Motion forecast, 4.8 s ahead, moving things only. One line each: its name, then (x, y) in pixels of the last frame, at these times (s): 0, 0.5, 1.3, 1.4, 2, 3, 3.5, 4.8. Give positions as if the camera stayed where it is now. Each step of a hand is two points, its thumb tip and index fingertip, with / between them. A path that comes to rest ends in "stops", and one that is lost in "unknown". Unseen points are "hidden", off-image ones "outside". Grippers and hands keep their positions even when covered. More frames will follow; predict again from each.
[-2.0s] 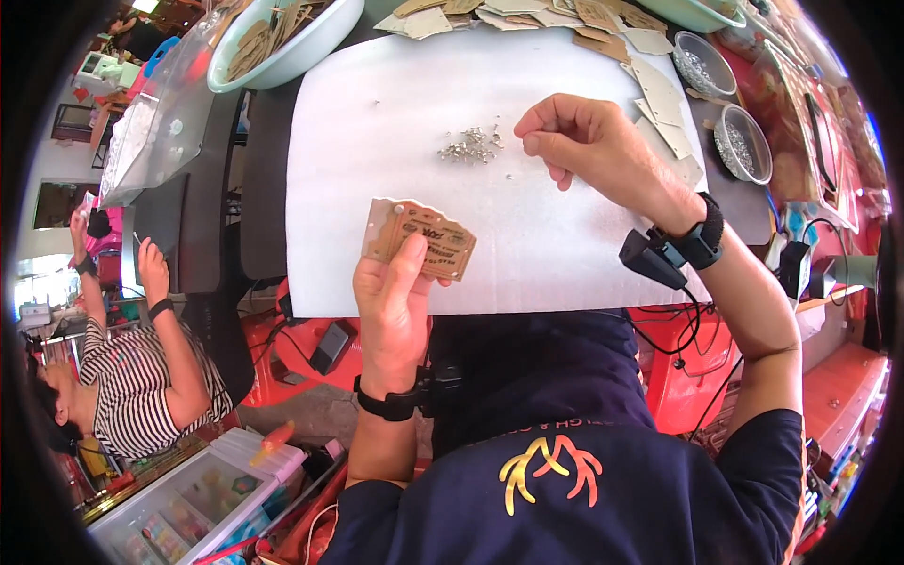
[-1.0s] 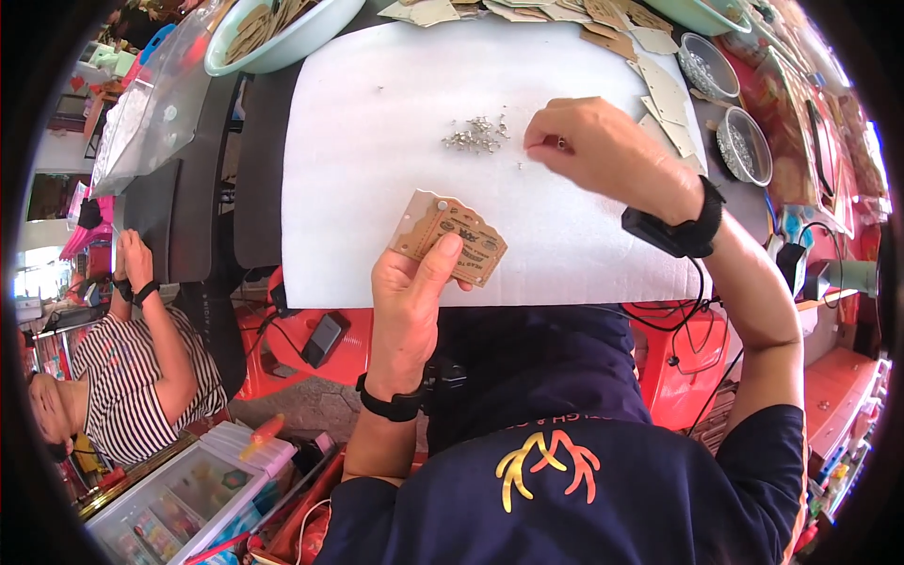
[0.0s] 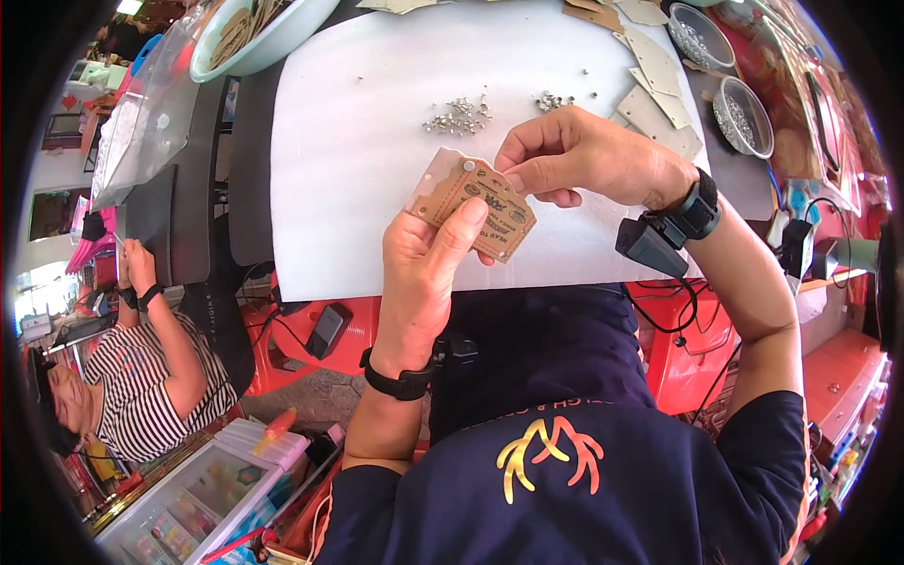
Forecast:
brown printed tag with backing card: (472, 202) (480, 206) (477, 203) (480, 202) (490, 194) (480, 216) (452, 204) (487, 182)
left hand: (475, 201)/(484, 173) (486, 206)/(494, 177) (489, 205)/(492, 171) (493, 208)/(490, 168) (500, 201)/(502, 168) (488, 218)/(490, 188) (462, 202)/(459, 177) (511, 178)/(502, 149)
right hand: (511, 180)/(506, 190) (528, 187)/(522, 198) (534, 202)/(524, 192) (536, 201)/(528, 188) (542, 196)/(536, 192) (540, 228)/(541, 242) (635, 101)/(634, 96) (559, 165)/(551, 182)

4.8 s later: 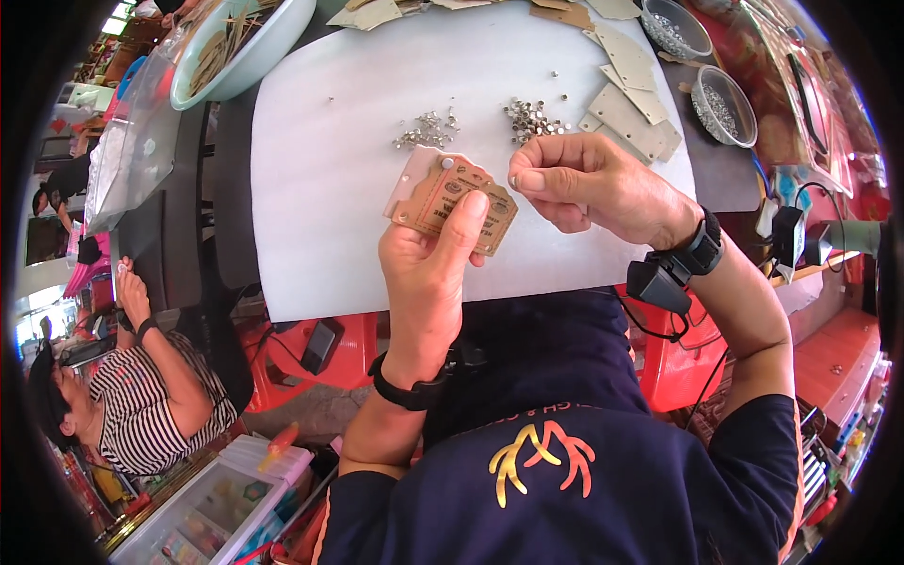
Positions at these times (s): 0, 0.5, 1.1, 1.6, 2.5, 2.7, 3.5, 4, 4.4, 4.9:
brown printed tag with backing card: (451, 199) (453, 197) (458, 196) (458, 197) (468, 204) (460, 198) (411, 184) (467, 212) (475, 230) (489, 243)
left hand: (473, 194)/(465, 164) (479, 194)/(471, 164) (489, 195)/(474, 161) (491, 200)/(490, 177) (500, 205)/(489, 169) (489, 201)/(475, 164) (422, 182)/(416, 153) (482, 213)/(489, 188) (492, 223)/(494, 203) (516, 241)/(520, 228)
right hand: (523, 175)/(518, 192) (518, 190)/(519, 182) (517, 191)/(522, 181) (510, 187)/(508, 174) (513, 192)/(510, 192) (513, 181)/(497, 175) (550, 171)/(543, 164) (515, 214)/(522, 221) (526, 231)/(527, 231) (549, 251)/(553, 247)

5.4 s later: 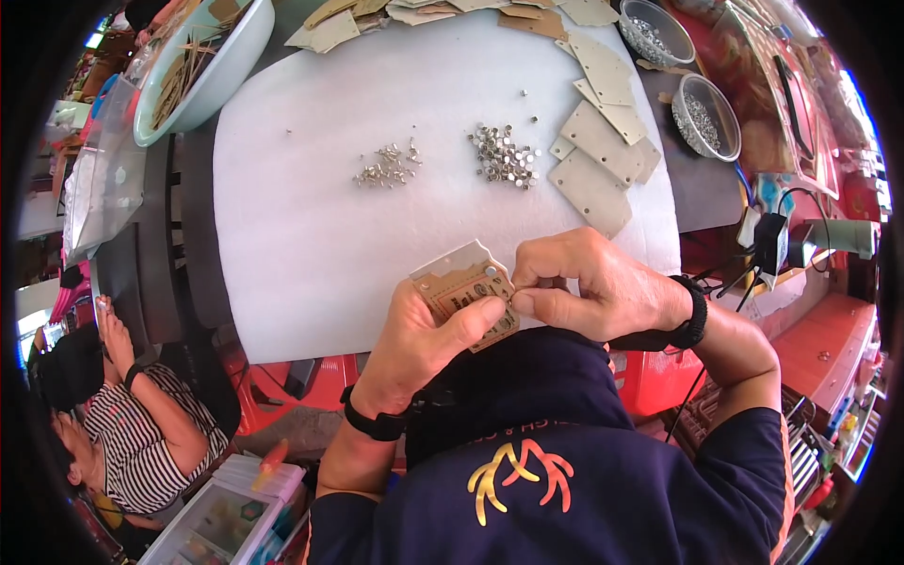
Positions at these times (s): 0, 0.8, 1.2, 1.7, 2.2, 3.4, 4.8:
brown printed tag with backing card: (465, 292) (425, 257) (426, 253) (431, 238) (412, 234) (432, 233) (445, 227)
left hand: (494, 301)/(502, 290) (447, 259)/(449, 234) (448, 254)/(449, 226) (454, 235)/(454, 209) (436, 227)/(428, 199) (461, 227)/(454, 196) (483, 234)/(477, 204)
right hand: (529, 304)/(530, 301) (552, 150)/(557, 146) (555, 147)/(560, 146) (530, 182)/(520, 188) (525, 225)/(536, 220) (491, 220)/(491, 212) (500, 225)/(498, 216)

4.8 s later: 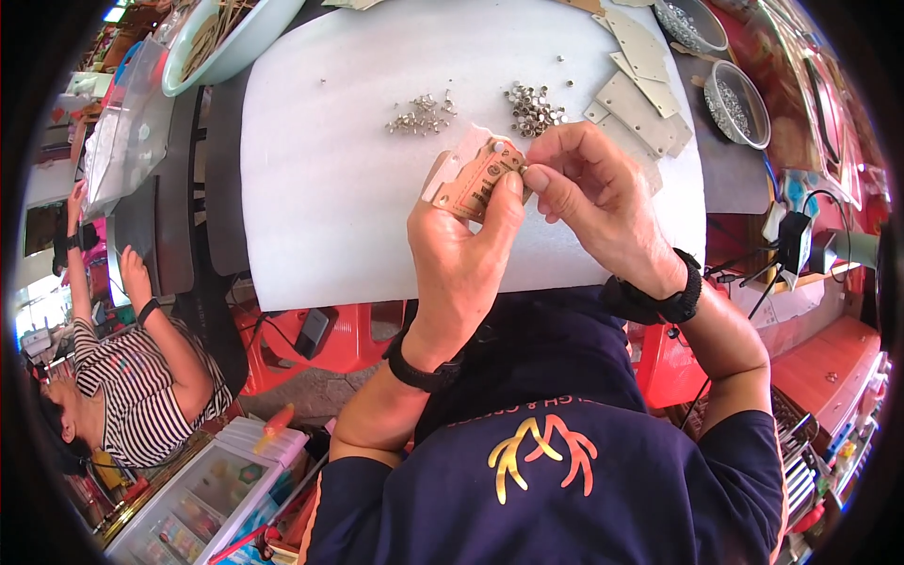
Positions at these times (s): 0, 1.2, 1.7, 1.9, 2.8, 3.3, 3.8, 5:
brown printed tag with backing card: (476, 174) (457, 165) (432, 175) (408, 196) (348, 215) (349, 210) (344, 186) (394, 177)
silver rivet cap: (523, 169) (496, 147) (463, 145) (435, 169) (361, 189) (364, 184) (350, 155) (410, 149)
left hand: (514, 182)/(509, 154) (485, 161)/(486, 135) (470, 189)/(474, 163) (445, 214)/(443, 177) (377, 223)/(380, 205) (382, 220)/(382, 197) (374, 194)/(379, 169) (431, 188)/(439, 164)
right hand: (532, 176)/(530, 169) (544, 173)/(535, 190) (513, 176)/(510, 201) (492, 198)/(494, 204) (413, 93)/(424, 90) (404, 96)/(411, 90) (416, 166)/(421, 178) (472, 167)/(460, 184)

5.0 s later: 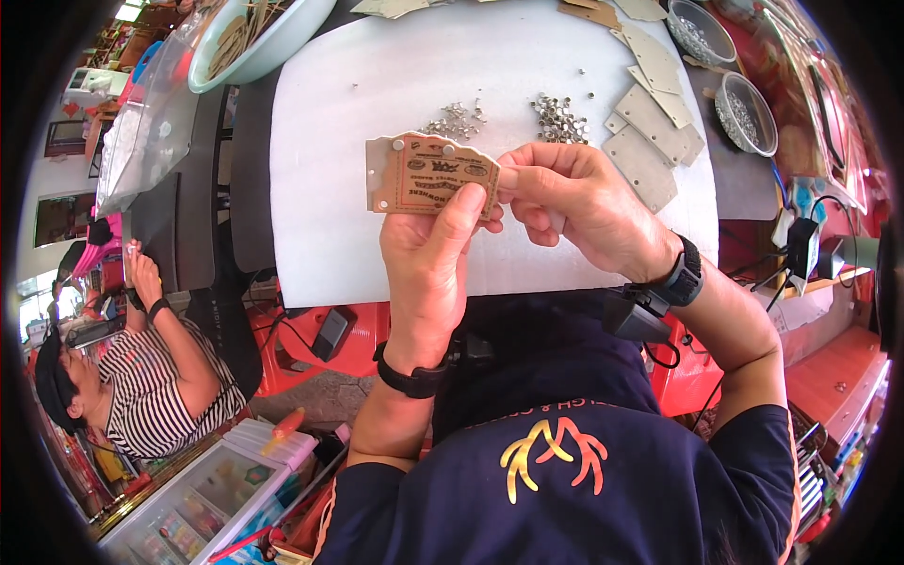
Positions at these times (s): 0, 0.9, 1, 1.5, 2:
brown printed tag with backing card: (432, 177) (443, 175) (443, 176) (451, 190) (451, 184)
silver rivet cap: (448, 151) (464, 149) (464, 151) (474, 171) (473, 166)
left hand: (468, 188)/(474, 167) (483, 180)/(471, 153) (485, 184)/(471, 155) (487, 206)/(464, 162) (483, 199)/(469, 165)
right hand: (506, 170)/(493, 186) (514, 166)/(496, 185) (515, 168)/(498, 186) (515, 190)/(519, 194) (616, 109)/(618, 105)

